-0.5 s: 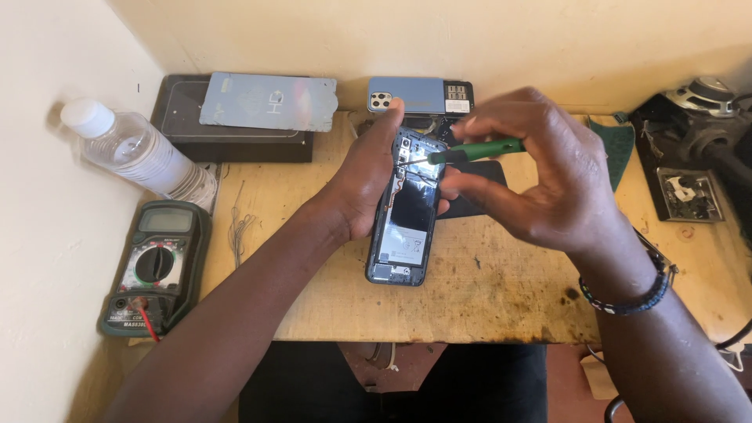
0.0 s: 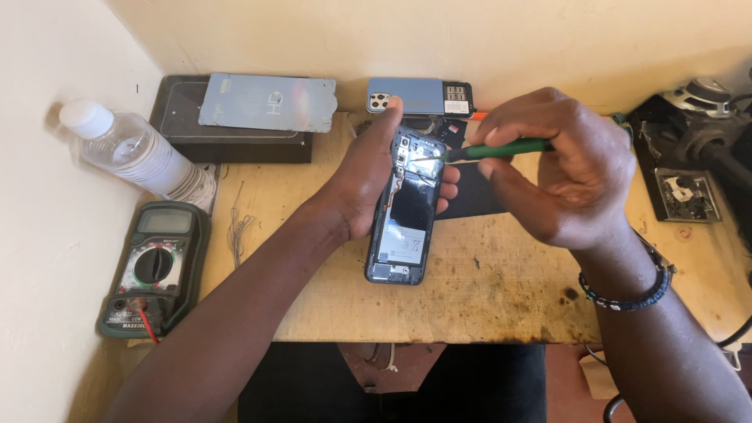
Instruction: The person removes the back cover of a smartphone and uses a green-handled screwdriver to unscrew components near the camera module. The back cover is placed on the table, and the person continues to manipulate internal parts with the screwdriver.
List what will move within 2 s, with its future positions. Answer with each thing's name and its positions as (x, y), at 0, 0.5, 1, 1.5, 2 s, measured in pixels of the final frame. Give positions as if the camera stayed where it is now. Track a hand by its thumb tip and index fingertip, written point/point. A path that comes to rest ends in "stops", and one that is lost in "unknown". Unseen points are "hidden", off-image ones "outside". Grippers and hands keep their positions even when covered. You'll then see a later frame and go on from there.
green-handled screwdriver: (493, 150) (506, 158) (522, 152) (494, 134) (525, 141)
right hand: (485, 151)/(494, 140) (506, 167)/(491, 173) (515, 160)/(506, 162) (483, 136)/(500, 137) (520, 136)/(543, 146)

